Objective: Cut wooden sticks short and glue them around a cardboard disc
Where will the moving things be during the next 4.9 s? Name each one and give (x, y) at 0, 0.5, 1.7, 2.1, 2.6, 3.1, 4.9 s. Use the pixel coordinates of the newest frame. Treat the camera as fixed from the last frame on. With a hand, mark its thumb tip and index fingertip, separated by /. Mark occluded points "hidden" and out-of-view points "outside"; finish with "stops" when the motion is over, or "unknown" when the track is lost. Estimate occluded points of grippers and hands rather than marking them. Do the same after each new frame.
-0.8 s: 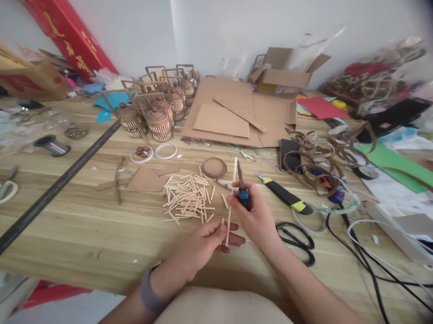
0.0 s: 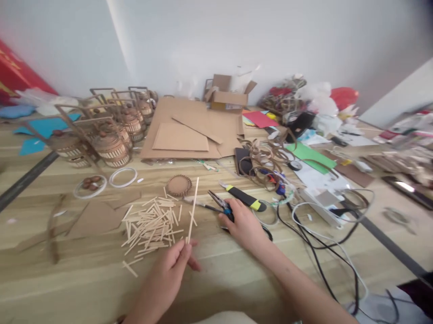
blue-handled pliers: (224, 208) (238, 218) stops
long wooden stick: (194, 209) (202, 188) (198, 193) (197, 197) (197, 196) (206, 184) (221, 189)
blue hot glue gun: (276, 184) (276, 184) (276, 184) (277, 176) (321, 158) (327, 187) (206, 218)
left hand: (194, 240)/(198, 265) (202, 206)/(204, 214) (199, 215)/(199, 225) (195, 221)/(197, 229) (192, 219)/(195, 226) (198, 197)/(195, 199) (219, 251)/(217, 252)
right hand: (222, 214)/(221, 206) (273, 178)/(276, 173) (292, 146)/(294, 144) (274, 176)/(274, 176) (298, 161)/(303, 164) (298, 190)/(302, 195) unknown

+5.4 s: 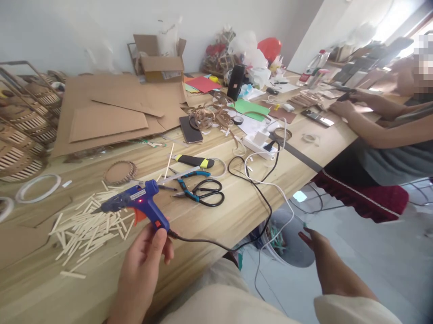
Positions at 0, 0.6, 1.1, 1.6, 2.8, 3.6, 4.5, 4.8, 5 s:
blue hot glue gun: (140, 199) (175, 193) (160, 175) (168, 161) (175, 178) (170, 169) (174, 169) (175, 166) (176, 166)
larger cardboard disc with ribbed rim: (120, 173) (120, 173) (120, 173) (118, 169) (148, 225) (152, 242) (140, 217) stops
smaller rimmed cardboard disc: (120, 171) (120, 171) (120, 171) (117, 167) (144, 224) (125, 207) (126, 183) (115, 175) (117, 178)
pile of short wooden sticks: (91, 227) (91, 227) (83, 223) (62, 223) stops
left hand: (165, 226)/(167, 226) (193, 231)/(196, 227) (144, 244)/(139, 216) (126, 189)/(110, 170) (153, 234)/(152, 206) (167, 255)/(158, 216) (139, 187)/(129, 169) (145, 173)/(147, 170) (158, 192)/(150, 188)

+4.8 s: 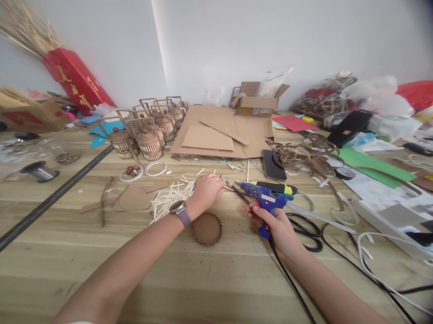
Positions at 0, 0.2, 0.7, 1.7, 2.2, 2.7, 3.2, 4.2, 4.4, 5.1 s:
blue hot glue gun: (266, 200) (268, 200) (265, 202) (257, 215) (262, 213) (258, 215) (257, 218) (259, 214) stops
larger cardboard disc with ribbed rim: (206, 229) (206, 229) (211, 226) (219, 227) (221, 232) (223, 234) (216, 227) (202, 211) (204, 215) (211, 222)
left hand: (222, 190)/(223, 187) (230, 214)/(223, 206) (208, 243)/(218, 212) (229, 243)/(220, 214) (213, 251)/(229, 212) (214, 250)/(231, 215) (211, 244)/(229, 213) (205, 235)/(220, 213) (211, 229)/(210, 203) (219, 240)/(218, 210)
right hand: (252, 205)/(250, 206) (254, 206)/(251, 205) (251, 208)/(248, 206) (238, 227)/(240, 222) (239, 225)/(243, 217) (237, 234)/(243, 223) (238, 232)/(241, 226) (245, 219)/(243, 223) stops

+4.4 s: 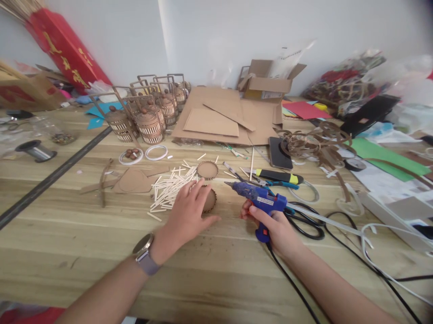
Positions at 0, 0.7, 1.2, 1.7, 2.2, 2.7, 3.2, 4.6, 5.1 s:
blue hot glue gun: (263, 201) (262, 201) (260, 200) (259, 203) (265, 219) (264, 228) stops
larger cardboard disc with ribbed rim: (206, 200) (213, 207) (213, 208) (217, 215) (215, 214) (209, 208) (208, 208) (208, 209) (208, 205)
left hand: (212, 213)/(212, 188) (219, 224)/(220, 196) (221, 225)/(221, 195) (218, 232)/(229, 206) (218, 230)/(226, 201) (214, 217)/(215, 194) (215, 216)/(213, 196) (215, 217)/(214, 196) (212, 209)/(216, 197)
right hand: (249, 206)/(245, 209) (248, 205)/(245, 210) (247, 205)/(245, 207) (245, 207)/(244, 212) (252, 224)/(253, 232) (250, 239)/(251, 242) (248, 236)/(245, 236) (247, 236)/(249, 241) (248, 234)/(247, 234)

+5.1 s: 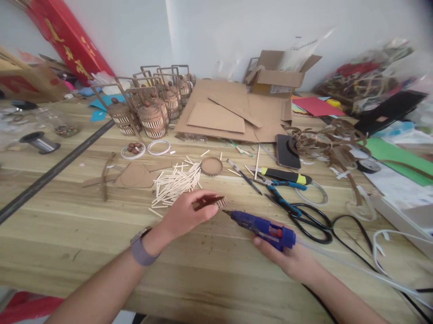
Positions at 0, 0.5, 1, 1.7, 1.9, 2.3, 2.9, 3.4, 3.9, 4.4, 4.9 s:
blue hot glue gun: (267, 229) (258, 202) (259, 205) (254, 206) stops
larger cardboard disc with ribbed rim: (210, 203) (218, 224) (218, 224) (219, 224) (216, 220) (217, 219) stops
short wooden stick: hidden hidden (185, 181) (235, 228) (234, 233) (233, 229) (225, 234) (222, 234) stops
left hand: (214, 208)/(219, 195) (215, 216)/(217, 208) (182, 183)/(184, 190) (221, 252)/(229, 205) (219, 244)/(225, 202) (221, 244)/(224, 200) (222, 247)/(224, 204) (221, 242)/(225, 205) (220, 237)/(225, 205) (220, 243)/(225, 207) (217, 237)/(225, 205)
right hand: (252, 236)/(250, 235) (255, 206)/(246, 203) (252, 212)/(269, 229) (237, 221)/(241, 225) (234, 230)/(238, 232) (236, 225)/(240, 228) (228, 233)/(229, 237) (225, 233)/(225, 240) (223, 231)/(225, 237) (222, 228)/(226, 237) (222, 232)/(221, 235)

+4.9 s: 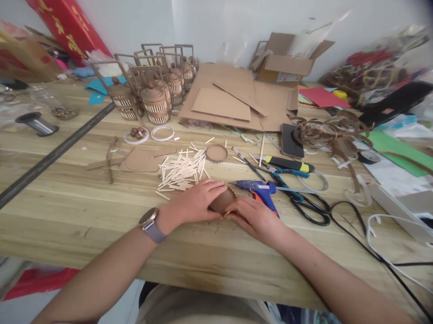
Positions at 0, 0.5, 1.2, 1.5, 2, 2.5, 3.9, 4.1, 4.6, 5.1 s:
blue hot glue gun: (262, 190) (262, 190) (262, 190) (262, 190) (259, 189) (274, 181) (265, 211) stops
short wooden stick: (227, 214) (227, 214) (226, 213) (227, 213) (226, 211) (227, 210) (221, 206) stops
left hand: (222, 219)/(230, 190) (222, 222)/(231, 193) (215, 179)/(215, 193) (212, 181)/(216, 184) (204, 175)/(194, 185) (226, 221)/(233, 183) (217, 209)/(228, 182) stops
right hand: (228, 214)/(227, 216) (230, 213)/(230, 220) (229, 212)/(228, 217) (229, 214)/(227, 215) (256, 195)/(260, 196) (270, 200)/(277, 196) (255, 218)/(257, 225) (255, 218)/(256, 225) (254, 219)/(253, 223) (253, 220)/(253, 223)

